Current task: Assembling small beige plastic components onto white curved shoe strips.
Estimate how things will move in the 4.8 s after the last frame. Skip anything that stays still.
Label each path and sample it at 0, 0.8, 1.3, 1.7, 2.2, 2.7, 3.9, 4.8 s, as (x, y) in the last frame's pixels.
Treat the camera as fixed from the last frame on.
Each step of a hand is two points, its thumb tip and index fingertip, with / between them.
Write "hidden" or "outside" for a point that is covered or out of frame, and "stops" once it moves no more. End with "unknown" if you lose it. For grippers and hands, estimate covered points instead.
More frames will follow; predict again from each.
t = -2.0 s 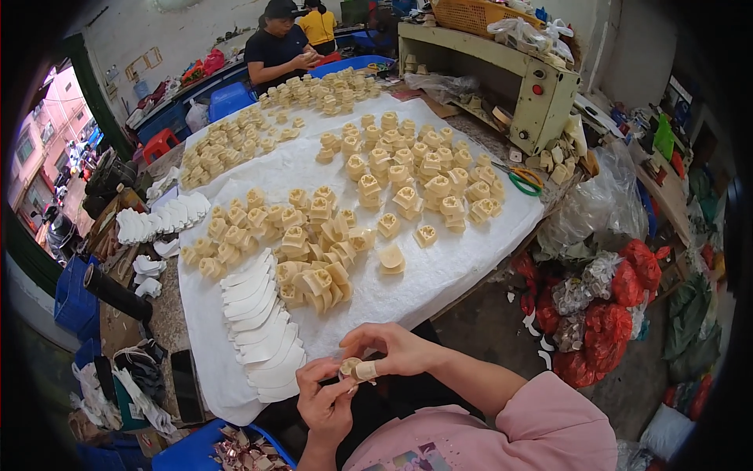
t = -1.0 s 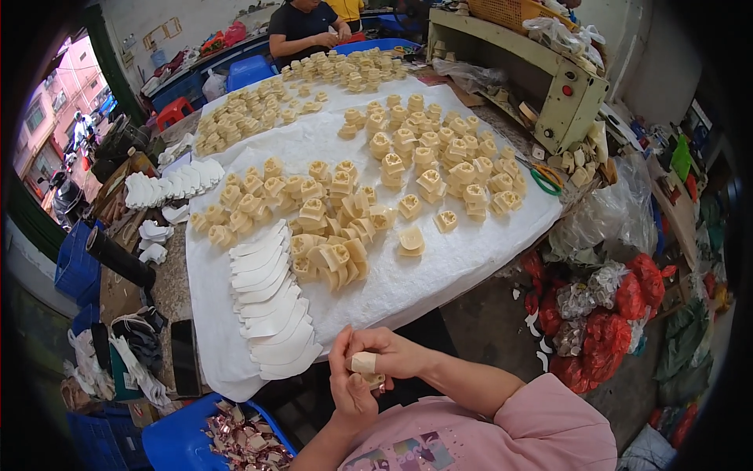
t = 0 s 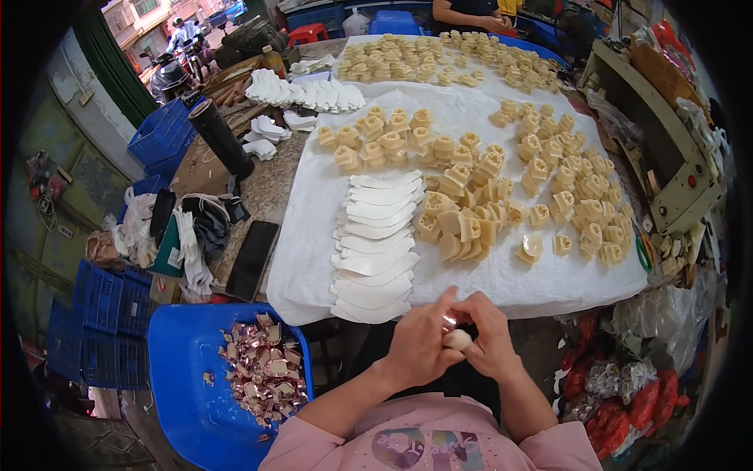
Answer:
beige heel block wrapped in pink foil: (452, 326) (449, 334) (448, 332) (444, 327) (398, 316) (244, 355) hidden hidden
white curved strip with pink foil backing: hidden hidden hidden hidden hidden (368, 283) (440, 298) (427, 299)
left hand: (461, 343)/(442, 285) (449, 342)/(455, 312) (462, 335)/(443, 320) (457, 328)/(437, 316) (405, 322)/(385, 305) (250, 356)/(230, 345) (438, 304)/(438, 277) (422, 300)/(436, 291)
right hand: (449, 329)/(454, 303) (459, 318)/(459, 320) (461, 316)/(450, 311) (464, 312)/(447, 307) (451, 283)/(434, 274) (391, 278)/(388, 263) (447, 310)/(447, 296) (545, 268)/(550, 242)

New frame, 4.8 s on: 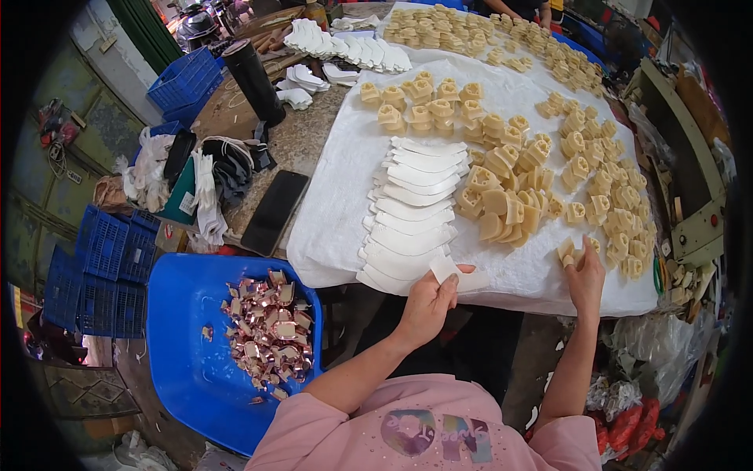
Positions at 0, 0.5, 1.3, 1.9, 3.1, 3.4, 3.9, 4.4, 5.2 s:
white curved strip with pink foil backing: (459, 277) (454, 278) (459, 290) (457, 292) (485, 307) (481, 301) (473, 289) (492, 317) (488, 333)
beige plastic heel block: (569, 252) (570, 272) (477, 315) (476, 302) (483, 318) (485, 317) (462, 291) (477, 328) (484, 335)
left hand: (455, 277)/(469, 270) (446, 278)/(465, 269) (452, 293)/(474, 285) (457, 302)/(472, 284) (483, 314)/(484, 299) (484, 308)/(476, 310) (451, 301)/(461, 298) (466, 333)/(475, 331) (477, 335)/(474, 336)
right hand: (570, 267)/(579, 242) (576, 284)/(580, 264) (485, 314)/(499, 305) (484, 302)/(496, 293) (485, 319)/(494, 309) (481, 325)/(483, 313) (474, 321)/(483, 305) (512, 320)/(495, 312) (491, 335)/(482, 306)

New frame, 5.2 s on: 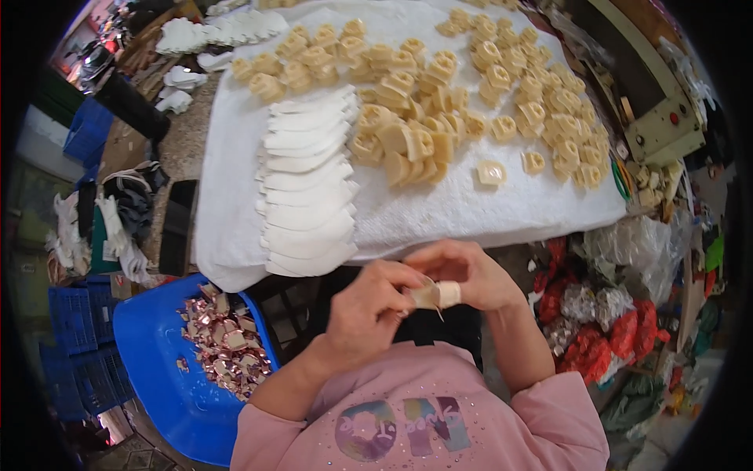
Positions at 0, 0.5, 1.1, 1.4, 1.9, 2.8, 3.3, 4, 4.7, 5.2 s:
white curved strip with pink foil backing: (424, 294) (429, 279) (424, 272) (418, 275) (414, 288) (404, 277) (398, 271) (387, 271) (399, 302) (412, 299)
beige plastic heel block: (422, 297) (431, 283) (426, 285) (416, 281) (418, 288) (417, 295) (402, 273) (389, 274) (403, 285) (408, 283)
left hand: (412, 300)/(406, 304) (417, 289)/(412, 279) (420, 281)/(415, 273) (409, 281)/(405, 275) (410, 293)/(419, 244) (404, 293)/(402, 241) (392, 279)/(389, 229) (418, 313)/(390, 247) (406, 295)/(406, 259) (428, 280)/(404, 264)
right hand: (428, 298)/(409, 264) (428, 266)/(410, 240) (424, 276)/(425, 266) (445, 275)/(433, 260) (417, 300)/(413, 266) (411, 290)/(394, 272) (413, 279)/(400, 247) (397, 287)/(395, 263) (410, 271)/(419, 265) (419, 258)/(410, 256)

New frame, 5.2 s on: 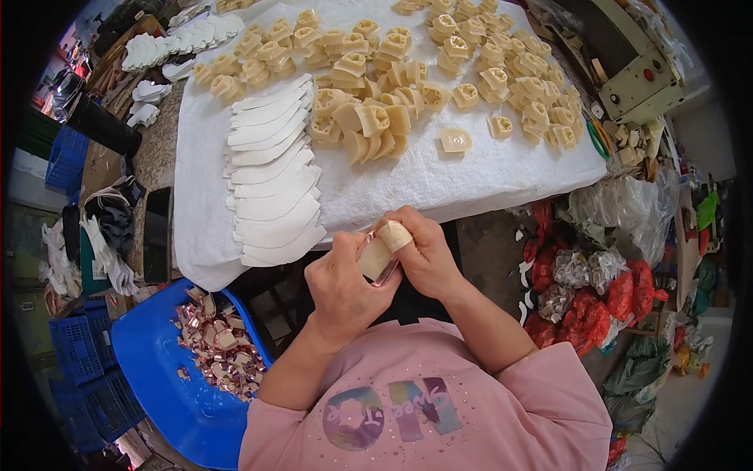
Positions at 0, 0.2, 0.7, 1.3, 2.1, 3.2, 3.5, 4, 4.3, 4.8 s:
white curved strip with pink foil backing: (381, 276) (380, 272) (368, 247) (312, 259) hidden hidden hidden hidden hidden hidden
beige plastic heel block: (375, 259) (374, 256) (357, 249) (314, 265) hidden hidden hidden hidden hidden hidden
white curved strip with pink foil backing: hidden hidden hidden hidden (210, 232) (210, 232) (210, 232) (210, 232) (209, 218) (297, 183)
left hand: (397, 255)/(367, 241) (398, 253)/(363, 241) (385, 249)/(351, 234) (304, 275)/(299, 269) (247, 263)/(238, 245) (274, 251)/(266, 234) (275, 250)/(265, 236) (276, 249)/(266, 236) (275, 253)/(267, 236) (276, 255)/(261, 224)
right hand: (383, 232)/(375, 233) (389, 226)/(373, 233) (392, 240)/(366, 218) (325, 257)/(327, 235) (282, 203)/(269, 197) (265, 215)/(250, 206) (259, 216)/(252, 206) (263, 219)/(258, 209) (292, 207)/(277, 193) (411, 175)/(406, 158)

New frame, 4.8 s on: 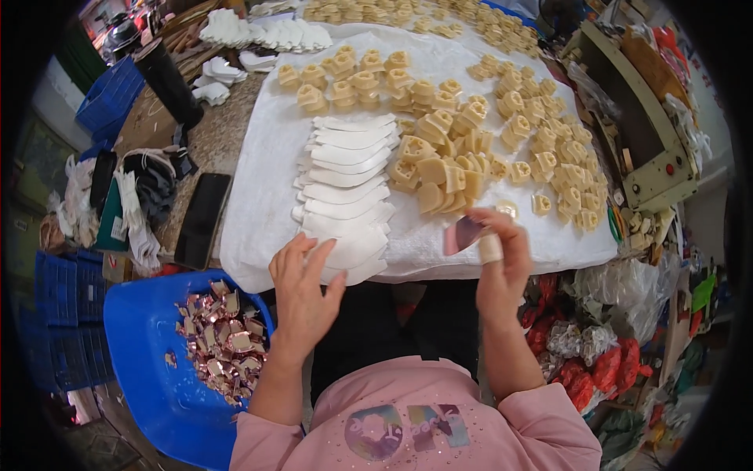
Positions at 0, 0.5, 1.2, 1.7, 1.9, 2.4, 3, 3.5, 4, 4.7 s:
white curved strip with pink foil backing: (462, 234) (431, 276) (445, 287) (449, 261) (449, 258) (459, 266) stops
beige plastic heel block: (506, 212) (503, 217) (502, 212) (489, 220) (489, 217) (506, 241) (441, 294) (430, 296) (430, 282) (420, 281)
left hand: (331, 276)/(328, 244) (409, 275)/(420, 262) (411, 273)/(425, 265) (403, 261)/(414, 247) (388, 262)/(402, 247) (387, 264)/(403, 251) (387, 275)/(413, 262) (391, 284)/(415, 272) (397, 283)/(404, 270) (405, 285)/(406, 276)
right hand: (484, 237)/(484, 222) (499, 233)/(506, 212) (513, 211)/(517, 198) (499, 236)/(491, 207) (491, 227)/(496, 203) (510, 252)/(514, 234) (440, 294)/(454, 281) (432, 294)/(445, 283) (430, 290)/(445, 277) (425, 298)/(431, 294)

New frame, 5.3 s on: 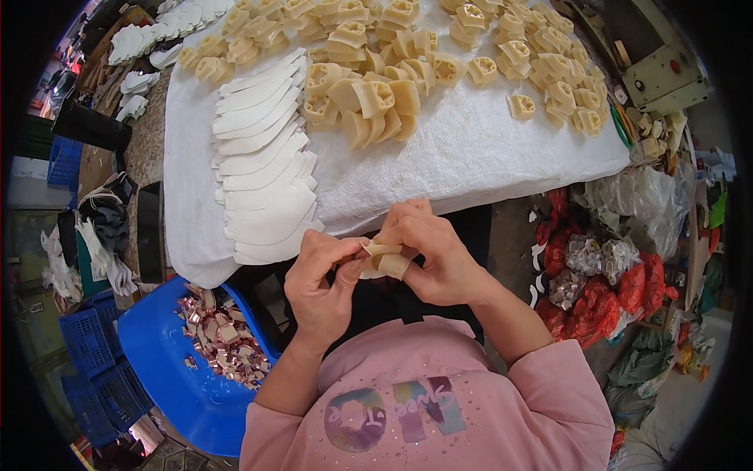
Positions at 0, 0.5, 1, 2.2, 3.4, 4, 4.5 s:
white curved strip with pink foil backing: (374, 247) (364, 228) (352, 206) (358, 271) (364, 252) (360, 274) (372, 274)
beige plastic heel block: (376, 261) (391, 265) (333, 229) (365, 272) (375, 262) (369, 265) (381, 279)
left hand: (365, 260)/(361, 244) (383, 247)/(370, 253) (332, 245)/(326, 248) (362, 273)/(349, 280) (362, 256)/(352, 255) (354, 269)/(365, 213) (350, 270)/(363, 210)
right hand: (390, 262)/(386, 255) (389, 264)/(380, 254) (391, 257)/(392, 234) (374, 275)/(358, 251) (364, 256)/(373, 249) (374, 286)/(356, 245) (378, 249)/(359, 241)

